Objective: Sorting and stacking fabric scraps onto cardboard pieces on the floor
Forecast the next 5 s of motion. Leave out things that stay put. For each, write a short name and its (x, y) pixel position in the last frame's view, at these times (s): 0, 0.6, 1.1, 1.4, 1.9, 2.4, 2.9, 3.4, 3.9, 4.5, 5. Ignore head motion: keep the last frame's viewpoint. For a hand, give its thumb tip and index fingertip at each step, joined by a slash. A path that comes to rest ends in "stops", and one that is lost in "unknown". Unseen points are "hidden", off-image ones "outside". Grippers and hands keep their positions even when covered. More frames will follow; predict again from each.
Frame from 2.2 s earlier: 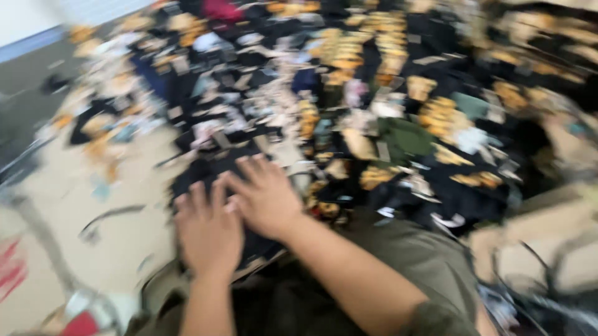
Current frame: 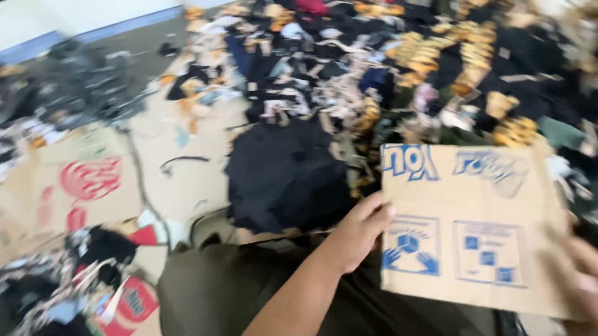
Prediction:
cardboard sheet with blue print: (472, 226) (306, 163) (302, 172) (249, 175) stops
bunch of mixed fabric scraps: hidden hidden hidden hidden hidden (537, 57) (537, 57) (522, 49) (511, 50) (523, 143) (512, 151)
left hand: (394, 209)/(403, 197) (231, 173)/(219, 155) (245, 169)/(241, 144) (275, 165)/(271, 147) (276, 161)/(272, 141) (294, 154)/(288, 119) (466, 148)/(467, 130) (467, 120)/(459, 98) (464, 103)/(459, 90) (517, 161)/(510, 133) (493, 177)/(490, 159)
right hand: (568, 271)/(554, 235) (328, 166)/(328, 150) (310, 157)/(301, 140) (283, 164)/(278, 145) (283, 162)/(279, 138) (315, 153)/(317, 120) (464, 132)/(463, 114) (484, 83)/(544, 43) (522, 78)/(538, 62) (498, 201)/(524, 149) (496, 192)/(516, 156)

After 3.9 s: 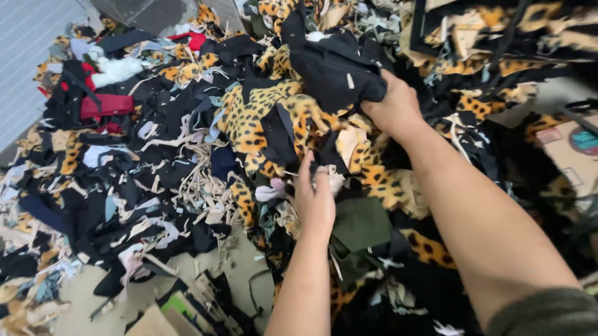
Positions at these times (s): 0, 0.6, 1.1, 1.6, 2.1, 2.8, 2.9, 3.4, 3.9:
rectangular black fabric piece: hidden hidden hidden (403, 252) (431, 246) (499, 307) outside outside outside
bunch of mixed fabric scraps: (336, 75) (404, 204) (398, 200) (390, 196) (385, 205) stops
left hand: (323, 173)/(311, 152) (411, 251)/(386, 211) (399, 265)/(385, 242) (393, 292)/(389, 273) (364, 334)/(380, 318) outside outside outside outside
right hand: (364, 102)/(369, 76) (421, 282)/(410, 208) (413, 260)/(408, 204) (425, 253)/(410, 235) (523, 273)/(490, 249) (568, 256)/(552, 235) outside/(542, 301) outside outside

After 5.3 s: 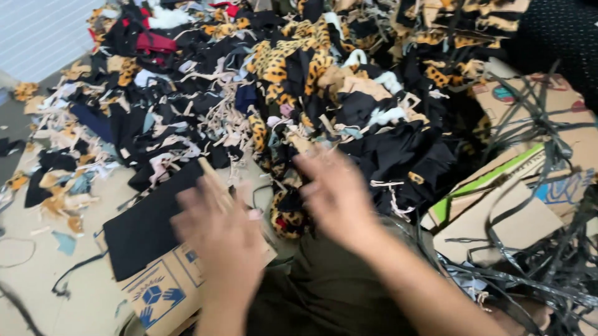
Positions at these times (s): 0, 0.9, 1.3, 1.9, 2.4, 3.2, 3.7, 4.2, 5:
irregular black fabric piece: hidden (499, 77) (359, 145) (169, 270) (142, 288) (149, 272) (114, 327) stops
wide black fabric piece: hidden hidden hidden hidden hidden hidden hidden (360, 185) (413, 192)
left hand: (252, 224)/(243, 183) (378, 147)/(367, 115) (317, 182)/(325, 138) (113, 303)/(101, 282) (147, 298)/(141, 294) (118, 217)/(116, 197) (191, 260)/(170, 232) (339, 234)/(349, 213) (387, 258)/(342, 189)
right hand: (311, 183)/(299, 159) (512, 20)/(523, 7) (405, 66)/(419, 50) (246, 213)/(242, 207) (202, 234)/(197, 238) (231, 237)/(223, 227) (224, 238)/(213, 225) (371, 180)/(367, 164) (391, 151)/(382, 143)

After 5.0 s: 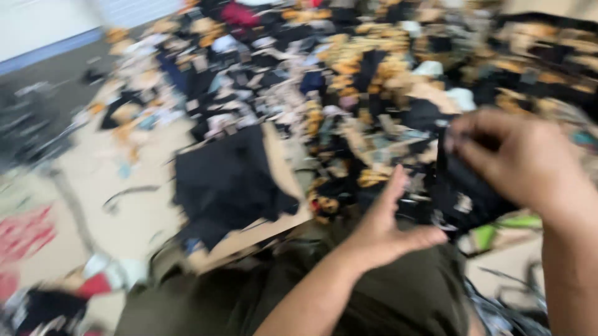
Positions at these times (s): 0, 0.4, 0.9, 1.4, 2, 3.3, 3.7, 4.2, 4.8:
wide black fabric piece: (467, 191) (308, 193) (250, 193) (247, 196) (247, 196) (226, 182) (237, 208) stops
long black fabric panel: hidden hidden (231, 162) (231, 159) (223, 155) (213, 160) stops
left hand: (434, 236)/(398, 172) (252, 186)/(247, 169) (199, 201)/(185, 181) (179, 165)/(174, 162) (142, 173)/(150, 159) (160, 217)/(171, 203) (177, 250)/(187, 233) (207, 191)/(200, 168) (215, 188)/(211, 165)
right hand: (461, 143)/(454, 135) (291, 179)/(271, 159) (252, 167)/(247, 158) (240, 143)/(240, 138) (270, 172)/(277, 164) (262, 183)/(246, 180) (272, 222)/(258, 219) (218, 193)/(207, 168) (222, 189)/(216, 165)

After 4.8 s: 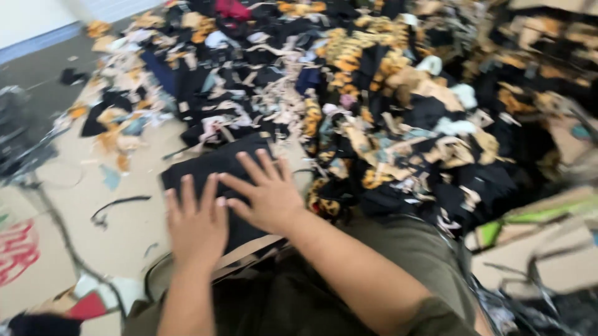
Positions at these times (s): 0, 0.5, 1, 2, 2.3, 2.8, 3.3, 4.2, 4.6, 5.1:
bunch of mixed fabric scraps: (435, 145) (435, 145) (436, 138) (417, 136) (439, 120) (432, 137) (436, 127) stops
black fabric scrap: hidden hidden hidden hidden hidden hidden hidden (461, 169) (459, 145) (423, 168)
oblong black fabric scrap: hidden hidden hidden hidden hidden hidden (458, 171) (556, 167) (530, 208) (527, 192)
left hand: (220, 203)/(214, 178) (384, 216)/(399, 194) (419, 147)/(425, 138) (408, 193)/(387, 154) (440, 156)/(418, 130) (395, 158)/(389, 145) (425, 170)/(431, 163) (472, 178)/(468, 171) (437, 148)/(438, 152) (409, 157)/(400, 152)
right hand: (229, 205)/(221, 179) (415, 186)/(429, 155) (454, 176)/(464, 149) (432, 172)/(447, 147) (485, 138)/(498, 120) (466, 176)/(473, 140) (455, 185)/(454, 174) (580, 170)/(575, 165) (553, 210)/(544, 207) (551, 195)/(539, 193)

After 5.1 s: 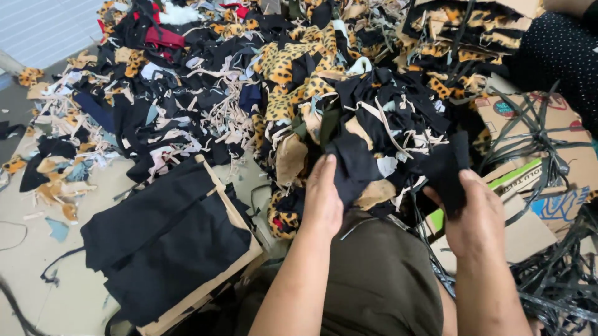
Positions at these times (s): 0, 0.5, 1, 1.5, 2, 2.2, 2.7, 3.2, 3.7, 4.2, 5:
black fabric scrap: (351, 166) (359, 198) (145, 296) (114, 298) hidden hidden hidden hidden hidden hidden hidden
oblong black fabric scrap: (447, 173) (379, 162) (220, 174) (186, 308) (94, 281) stops
small black fabric patch: hidden hidden hidden hidden (151, 224) (151, 224) (131, 225) (11, 250) outside outside hidden
narrow black fabric strip: hidden hidden hidden hidden hidden hidden hidden (78, 271) (130, 279) (141, 184) hidden
left hand: (332, 158)/(331, 154) (335, 189)/(337, 192) (107, 310)/(91, 307) outside/(154, 282) outside/(71, 328) outside/(92, 320) (150, 234)/(163, 218) (44, 274)/(64, 256) (109, 307)/(130, 294) (97, 223)/(117, 217) (135, 236)/(131, 209)
right hand: (466, 173)/(457, 173) (393, 179)/(384, 152) (234, 193)/(235, 163) (167, 271)/(166, 258) (73, 185)/(74, 173) (176, 177)/(148, 189) (173, 208)/(162, 203) (126, 167)/(114, 164) (149, 280)/(148, 253) (143, 146)/(163, 139) (164, 216)/(142, 199)

